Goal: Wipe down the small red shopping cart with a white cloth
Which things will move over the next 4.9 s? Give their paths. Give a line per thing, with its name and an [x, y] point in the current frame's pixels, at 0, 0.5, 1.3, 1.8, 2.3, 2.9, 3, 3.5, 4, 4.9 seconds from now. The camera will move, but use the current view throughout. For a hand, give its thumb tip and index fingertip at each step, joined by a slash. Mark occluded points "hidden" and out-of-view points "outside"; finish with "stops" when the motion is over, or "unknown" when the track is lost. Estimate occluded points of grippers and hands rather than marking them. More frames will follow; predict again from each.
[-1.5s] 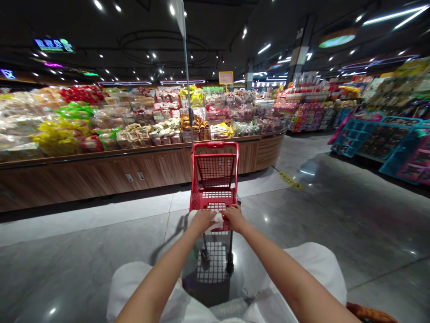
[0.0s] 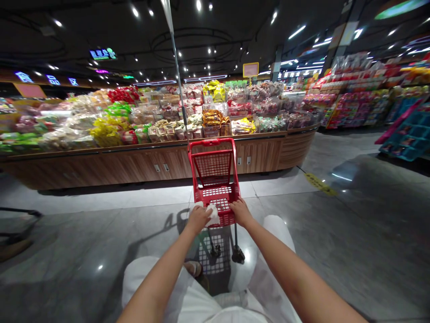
small red shopping cart: [215, 182] [213, 183] [217, 182] [215, 183] [215, 184] [216, 184] [215, 184] [218, 186] [223, 185] [227, 187]
white cloth: [207, 214] [213, 216] [219, 217] [209, 219] [203, 217] [204, 217] [206, 216] [209, 218] [216, 211] [221, 205]
left hand: [210, 219]/[212, 212] [223, 218]/[224, 212] [234, 217]/[234, 211] [224, 221]/[222, 215] [211, 222]/[211, 217] [210, 222]/[212, 216] [214, 221]/[215, 216] [212, 226]/[217, 219] [224, 221]/[225, 216] [232, 217]/[234, 211]
right hand: [232, 212]/[229, 210] [231, 212]/[229, 211] [237, 213]/[234, 212] [232, 214]/[230, 214] [232, 214]/[229, 214] [233, 213]/[230, 214] [232, 214]/[230, 214] [239, 220]/[237, 216] [236, 220]/[232, 216] [233, 218]/[235, 216]

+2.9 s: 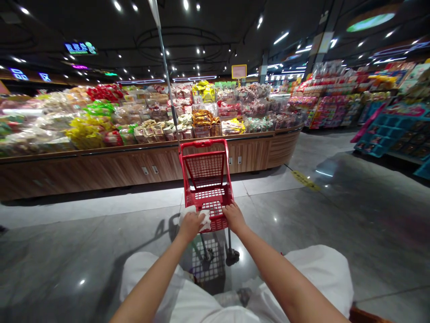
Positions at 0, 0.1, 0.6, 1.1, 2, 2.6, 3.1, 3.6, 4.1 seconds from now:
small red shopping cart: [207, 185] [206, 184] [210, 186] [215, 185] [218, 187] [208, 191] [204, 192] stops
white cloth: [196, 218] [197, 217] [201, 219] [208, 211] [213, 205] [210, 208] [187, 200] [205, 205] [206, 206]
left hand: [202, 223]/[204, 217] [207, 222]/[208, 217] [204, 227]/[209, 219] [216, 221]/[218, 216] [224, 216]/[226, 211] [223, 212]/[224, 207] [202, 206]/[200, 196] [216, 209]/[219, 199] [233, 215]/[232, 208]
right hand: [225, 213]/[222, 213] [224, 213]/[222, 214] [231, 219]/[229, 216] [228, 220]/[224, 216] [225, 217]/[227, 216] [234, 215]/[235, 215] stops

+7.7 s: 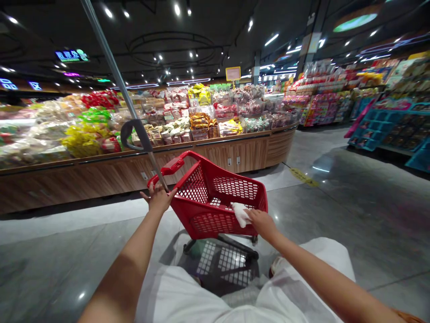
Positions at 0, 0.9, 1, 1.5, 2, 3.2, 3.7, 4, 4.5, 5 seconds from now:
small red shopping cart: [214, 197] [233, 196] [234, 195] [244, 195] [247, 195] [227, 182] [220, 185] stops
white cloth: [241, 214] [244, 202] [246, 201] [227, 196] [224, 193] [242, 184] [232, 183] [242, 182] [237, 178] [233, 177]
left hand: [174, 188]/[166, 187] [200, 191]/[193, 186] [202, 190]/[195, 185] [215, 191]/[207, 187] [202, 192]/[200, 186] [206, 177]/[204, 169] [204, 179]/[205, 176] [199, 179]/[195, 186] [210, 181]/[207, 187] [211, 181]/[209, 187]
right hand: [250, 219]/[244, 212] [251, 205]/[247, 199] [251, 204]/[248, 197] [230, 198]/[226, 190] [224, 199]/[222, 188] [237, 193]/[233, 186] [218, 187]/[214, 181] [235, 184]/[238, 176] [221, 182]/[220, 174] [215, 186]/[213, 175]

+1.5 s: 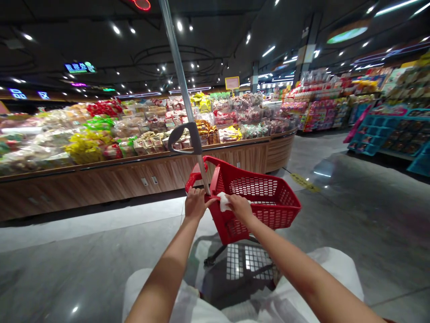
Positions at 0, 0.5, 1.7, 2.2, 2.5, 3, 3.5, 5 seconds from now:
small red shopping cart: [244, 201] [247, 201] [226, 188] [220, 191] [222, 193] stops
white cloth: [227, 202] [224, 199] [241, 190] [231, 189] [241, 189] [236, 184] [232, 183] [224, 185]
left hand: [214, 198]/[207, 193] [202, 198]/[200, 192] [206, 183]/[204, 175] [204, 186]/[205, 182] [199, 185]/[195, 193] [210, 187]/[207, 193] [211, 188]/[209, 193] [209, 191]/[206, 196]
right hand: [229, 204]/[226, 196] [224, 205]/[221, 194] [237, 200]/[233, 192] [217, 193]/[213, 187] [234, 190]/[237, 182] [220, 189]/[219, 180] [215, 193]/[213, 181] [211, 191]/[208, 187]

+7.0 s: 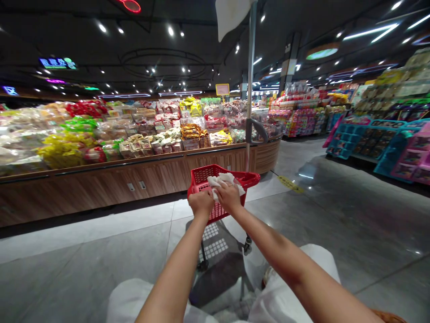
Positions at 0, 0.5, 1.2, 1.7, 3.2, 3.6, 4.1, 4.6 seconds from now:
small red shopping cart: [217, 192] [216, 194] [216, 195] [216, 195] [219, 199] [219, 198] [220, 196] [227, 201]
white cloth: [225, 185] [237, 181] [233, 184] [238, 183] [247, 196] [259, 186] [238, 195] [250, 199]
left hand: [209, 191]/[206, 196] [204, 192]/[202, 196] [199, 193]/[196, 197] [201, 194]/[199, 199] [226, 209]/[225, 199] [212, 212]/[211, 194] [203, 212]/[209, 199] [207, 221]/[209, 206]
right hand: [215, 191]/[212, 186] [234, 183]/[232, 181] [229, 184]/[226, 183] [236, 186]/[233, 182] [246, 198]/[245, 200] [255, 190]/[253, 190] [231, 202]/[226, 196] [241, 206]/[237, 198]

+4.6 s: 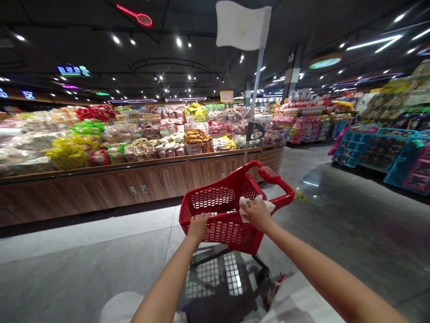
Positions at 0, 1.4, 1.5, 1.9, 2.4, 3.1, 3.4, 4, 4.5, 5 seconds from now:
white cloth: [254, 207] [272, 206] [270, 208] [224, 225] [257, 215] [271, 207] [269, 208] [265, 210] [222, 224] [269, 205]
left hand: [209, 229]/[211, 213] [214, 236]/[215, 224] [214, 236]/[215, 223] [210, 238]/[212, 224] [213, 236]/[213, 223] [213, 240]/[213, 225] [212, 239]/[212, 224] [211, 239]/[213, 226] [213, 239]/[214, 224] [214, 236]/[214, 223]
right hand: [244, 215]/[241, 206] [269, 214]/[263, 205] [264, 215]/[258, 205] [219, 226]/[216, 224] [251, 218]/[246, 211] [275, 213]/[268, 204] unknown

